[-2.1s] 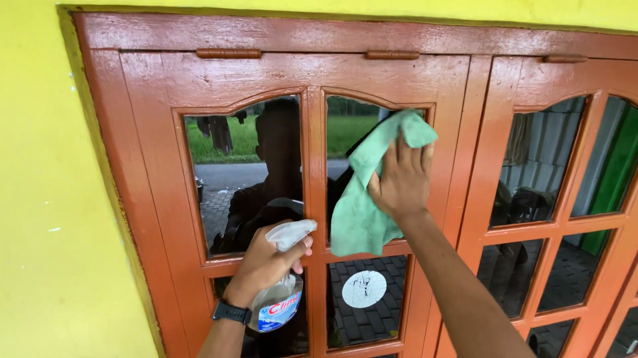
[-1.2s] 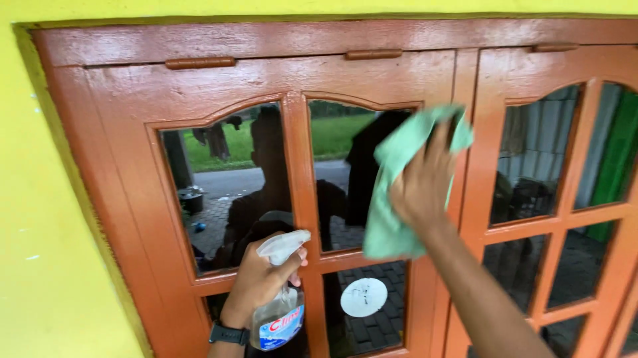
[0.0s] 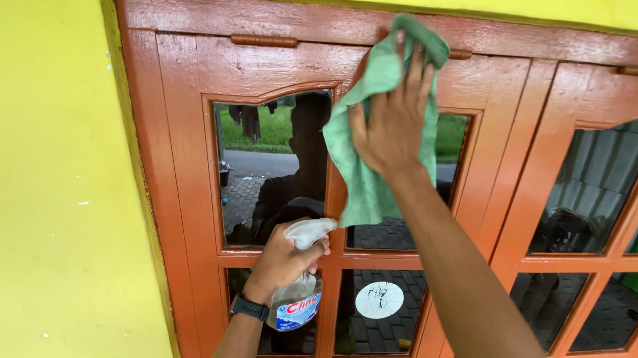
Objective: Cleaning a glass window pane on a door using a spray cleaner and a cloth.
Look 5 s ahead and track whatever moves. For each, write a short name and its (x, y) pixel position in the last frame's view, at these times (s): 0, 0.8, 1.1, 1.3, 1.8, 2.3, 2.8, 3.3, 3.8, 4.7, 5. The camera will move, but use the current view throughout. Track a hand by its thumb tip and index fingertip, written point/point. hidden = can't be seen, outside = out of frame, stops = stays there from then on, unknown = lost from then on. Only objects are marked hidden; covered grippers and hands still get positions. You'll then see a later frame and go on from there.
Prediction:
green cleaning cloth: (379, 124) (372, 212) (373, 220) (372, 169) (438, 188) (436, 234) (470, 173) (433, 165) (400, 252) (425, 145) (414, 188)
right hand: (354, 92)/(378, 56) (355, 205)/(367, 179) (360, 201)/(363, 167) (366, 132)/(365, 110) (445, 152)/(447, 126) (443, 205)/(450, 189) (438, 153)/(477, 128) (406, 136)/(429, 124) (395, 234)/(403, 218) (427, 132)/(439, 118) (402, 165)/(444, 130)

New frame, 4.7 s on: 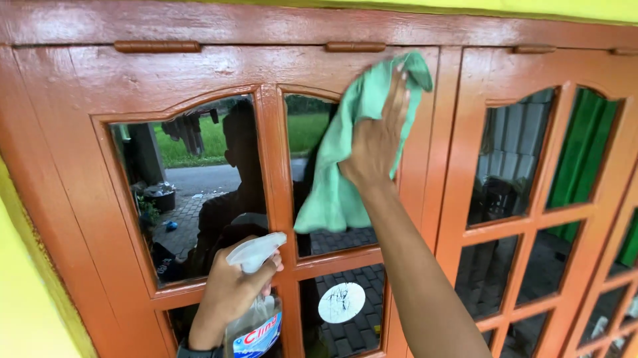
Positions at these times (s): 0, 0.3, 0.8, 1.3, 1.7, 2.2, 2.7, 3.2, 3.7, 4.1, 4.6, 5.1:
green cleaning cloth: (355, 147) (352, 190) (351, 245) (351, 198) (357, 252) (325, 193) (308, 193) (309, 264) (338, 188) (384, 193) (391, 264) (341, 184)
clear Cling spray bottle: (253, 306) (252, 307) (252, 307) (253, 309) (251, 310) (253, 316) (265, 320) (257, 320) (250, 319) stops
left hand: (276, 263)/(282, 244) (278, 264)/(282, 242) (277, 262)/(282, 241) (277, 264)/(284, 239) (279, 263)/(285, 242) (276, 270)/(283, 252) (278, 275)/(286, 259) (277, 269)/(282, 253) (274, 268)/(282, 250) stops
right hand: (355, 134)/(363, 120) (336, 169)/(369, 130) (325, 229)/(354, 201) (335, 182)/(369, 144) (342, 247)/(365, 203) (325, 203)/(325, 193) (301, 205)/(294, 176) (297, 267)/(295, 224) (343, 163)/(320, 123) (392, 164)/(382, 136) (381, 226)/(391, 197) (327, 165)/(326, 152)

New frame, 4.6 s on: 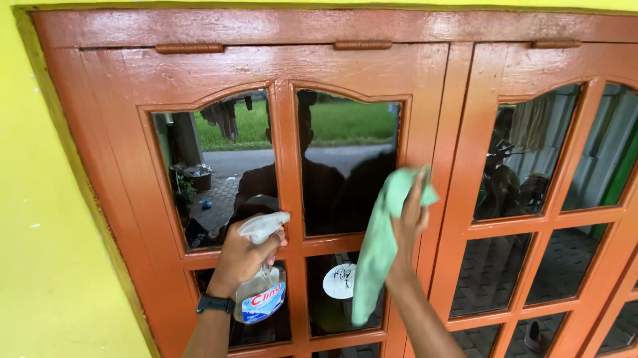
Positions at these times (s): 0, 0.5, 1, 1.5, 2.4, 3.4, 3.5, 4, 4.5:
green cleaning cloth: (387, 241) (348, 164) (335, 263) (352, 111) (315, 205) (327, 164) (348, 170) (388, 202) (411, 144)
left hand: (281, 234)/(288, 218) (283, 235)/(290, 218) (278, 234)/(286, 217) (277, 231)/(285, 214) (269, 228)/(274, 223) (273, 228)/(281, 214) stops
right hand: (382, 207)/(393, 179) (337, 146)/(336, 134) (332, 255)/(346, 217) (341, 80)/(348, 41) (300, 200)/(292, 168) (316, 146)/(315, 131) (339, 157)/(330, 132) (386, 184)/(384, 171) (409, 124)/(411, 80)

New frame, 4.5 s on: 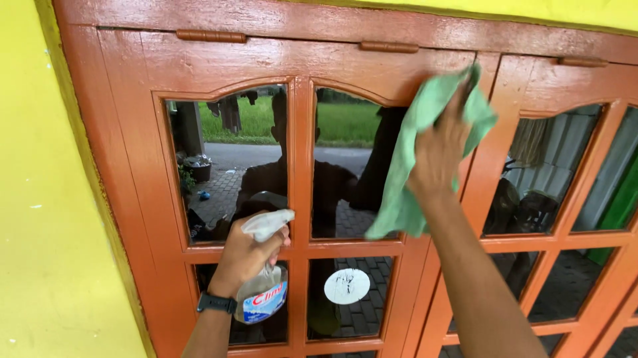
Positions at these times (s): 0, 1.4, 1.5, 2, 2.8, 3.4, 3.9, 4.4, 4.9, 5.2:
green cleaning cloth: (425, 151) (375, 193) (372, 149) (333, 205) (349, 111) (328, 177) (324, 254) (331, 168) (409, 183) (389, 258)
left hand: (285, 232)/(291, 215) (283, 233)/(292, 217) (283, 231)/(291, 215) (279, 234)/(288, 215) (277, 230)/(286, 220) (277, 227)/(281, 226) (274, 228)/(278, 228) (276, 225)/(282, 224) stops
right hand: (423, 132)/(429, 87) (378, 198)/(380, 187) (373, 132)/(375, 133) (321, 209)/(325, 184) (348, 107)/(331, 39) (299, 169)/(310, 134) (310, 262)/(313, 224) (335, 145)/(325, 121) (408, 163)/(408, 133) (397, 241)/(391, 214)

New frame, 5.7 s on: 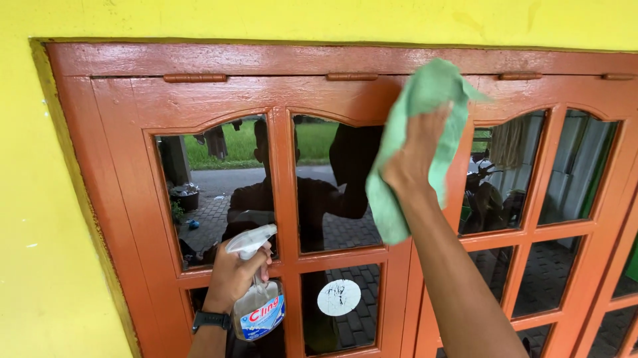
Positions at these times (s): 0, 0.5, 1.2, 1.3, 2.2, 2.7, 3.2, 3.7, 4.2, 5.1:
green cleaning cloth: (413, 147) (333, 237) (296, 156) (297, 176) (339, 122) (323, 272) (363, 140) (360, 184) (359, 275) (332, 269)
left hand: (265, 251)/(272, 247) (262, 258)/(269, 243) (262, 256)/(268, 246) (258, 259)/(266, 251) (256, 257)/(271, 239) (258, 261)/(271, 244) (262, 255)/(273, 236) (260, 259)/(270, 250) stops
right hand: (399, 128)/(422, 79) (326, 254)/(305, 219) (288, 151)/(272, 110) (281, 172)/(274, 136) (321, 116)/(321, 93) (312, 273)/(311, 255) (342, 122)/(347, 97) (338, 169)/(348, 146) (344, 269)/(346, 255) (317, 272)/(330, 269)

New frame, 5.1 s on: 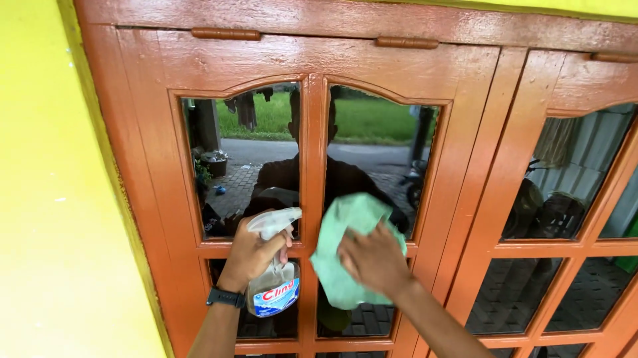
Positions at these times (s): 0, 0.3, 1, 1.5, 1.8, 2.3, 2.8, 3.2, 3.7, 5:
green cleaning cloth: (355, 251) (385, 185) (353, 217) (375, 118) (328, 140) (332, 246) (327, 159) (393, 175) (397, 236) (359, 95)
right hand: (340, 252)/(353, 250) (365, 180)/(373, 161) (330, 225)/(349, 231) (357, 103)/(369, 96) (310, 128)/(325, 113) (317, 246)/(320, 223) (320, 131)/(322, 120) (391, 143)/(402, 117) (394, 218)/(404, 202) (354, 105)/(336, 61)

